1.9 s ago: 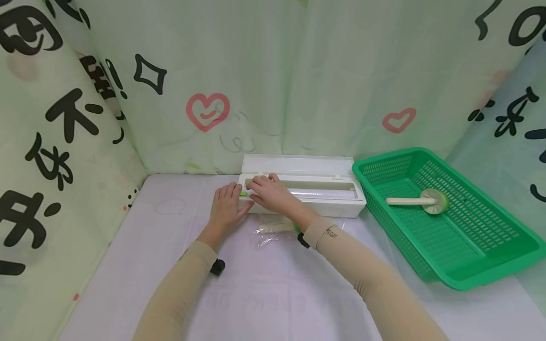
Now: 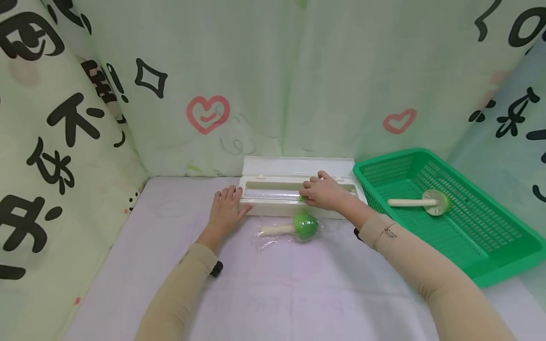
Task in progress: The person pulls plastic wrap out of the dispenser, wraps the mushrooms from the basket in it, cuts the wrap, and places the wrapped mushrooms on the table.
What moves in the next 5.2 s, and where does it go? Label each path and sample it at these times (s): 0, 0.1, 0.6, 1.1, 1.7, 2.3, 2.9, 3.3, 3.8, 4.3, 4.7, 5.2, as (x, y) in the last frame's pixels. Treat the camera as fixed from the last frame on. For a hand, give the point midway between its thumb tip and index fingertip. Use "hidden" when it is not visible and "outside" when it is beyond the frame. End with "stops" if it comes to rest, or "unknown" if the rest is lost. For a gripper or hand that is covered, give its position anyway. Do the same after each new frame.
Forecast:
small green slide cutter: (302, 199) (308, 198) (332, 199) (331, 198) hidden hidden hidden hidden hidden hidden (362, 200) (362, 200)
clear plastic wrap sheet: (294, 233) (294, 233) (294, 233) (294, 233) (294, 233) (294, 233) (294, 233) (294, 233) (301, 225) (303, 224) (301, 228) (293, 231)
left hand: (254, 196) (254, 196) (254, 196) (254, 196) (254, 196) (255, 196) (254, 196) (255, 196) (259, 201) (259, 209) (259, 213) (259, 216)
right hand: (312, 199) (319, 199) (344, 200) (339, 201) (337, 200) (355, 200) (363, 201) (359, 204) (360, 205) (359, 211) (346, 234) (324, 252)

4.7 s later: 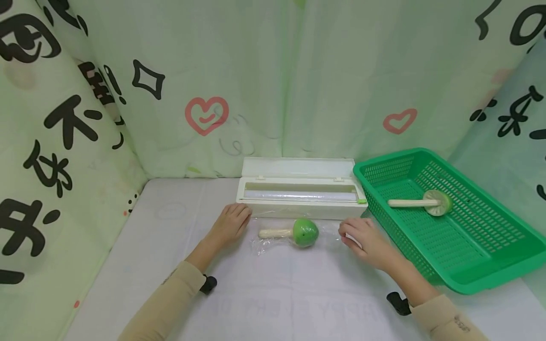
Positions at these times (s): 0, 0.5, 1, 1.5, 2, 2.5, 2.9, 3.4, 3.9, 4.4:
clear plastic wrap sheet: (298, 233) (290, 235) (291, 234) (292, 234) (298, 227) (305, 231) (303, 234) (298, 233) (310, 236) (305, 233)
left hand: (258, 214) (259, 217) (270, 243) (274, 253) (286, 226) (300, 230) (299, 230) (298, 228) (303, 230) (303, 230)
right hand: (346, 235) (324, 254) (323, 251) (322, 250) (326, 221) (317, 211) (309, 216) (307, 229) (325, 226) (327, 236)

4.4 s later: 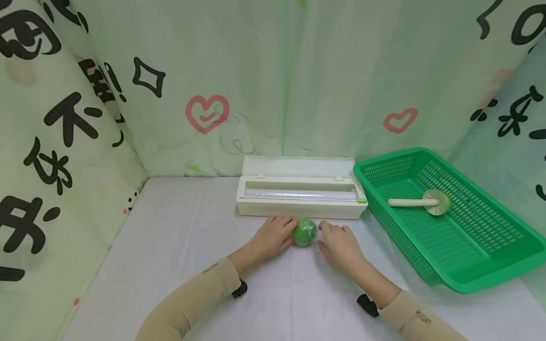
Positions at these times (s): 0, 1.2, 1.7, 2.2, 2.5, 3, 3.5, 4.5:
clear plastic wrap sheet: (305, 232) (284, 233) (286, 233) (289, 232) (293, 231) stops
left hand: (302, 229) (272, 234) (271, 231) (281, 232) (291, 232) (295, 230) stops
right hand: (326, 235) (310, 234) (309, 234) (309, 234) (309, 234) (308, 234) (302, 235) (307, 227)

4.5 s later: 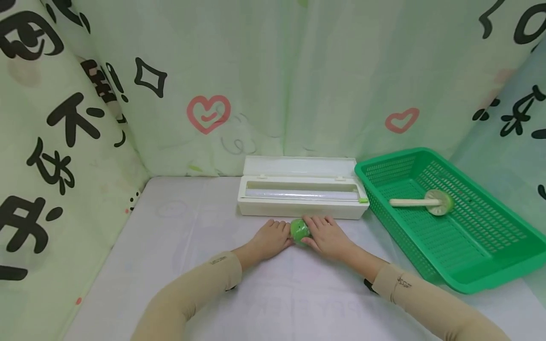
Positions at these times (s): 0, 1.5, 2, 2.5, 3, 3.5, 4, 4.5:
green-capped toy mushroom: (297, 231) (281, 231) (209, 219) (180, 221) (179, 222) (180, 221) (187, 223) (187, 223)
clear plastic wrap sheet: (299, 230) (279, 232) (207, 220) (180, 221) (178, 222) (179, 222) (191, 223) (191, 223)
left hand: (297, 234) (260, 231) (194, 220) (168, 222) (169, 225) (171, 222) (204, 197) (259, 193)
right hand: (308, 227) (295, 227) (228, 215) (199, 216) (198, 218) (200, 215) (243, 201) (327, 190)

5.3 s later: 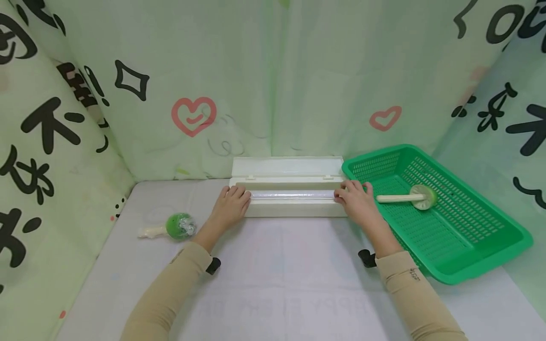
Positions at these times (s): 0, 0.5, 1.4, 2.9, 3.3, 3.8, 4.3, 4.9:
clear plastic wrap sheet: (293, 196) (292, 196) (294, 194) (294, 181) (295, 175) (298, 169) (299, 163) (301, 163)
left hand: (256, 197) (256, 196) (253, 190) (248, 171) (246, 162) (244, 151) (241, 139) (240, 138)
right hand: (341, 198) (340, 197) (345, 188) (355, 166) (361, 156) (369, 145) (376, 132) (383, 129)

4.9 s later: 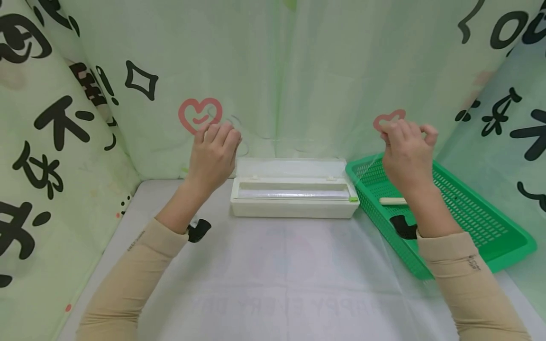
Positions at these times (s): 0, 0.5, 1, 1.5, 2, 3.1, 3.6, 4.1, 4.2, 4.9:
clear plastic wrap sheet: (305, 164) (307, 178) (304, 237) (299, 254) stops
left hand: (246, 137) (241, 163) (242, 258) (247, 294) (250, 298) (253, 294) stops
right hand: (387, 130) (398, 159) (390, 261) (369, 303) (358, 305) (358, 301) (387, 219) (416, 186) (417, 191) (421, 201)

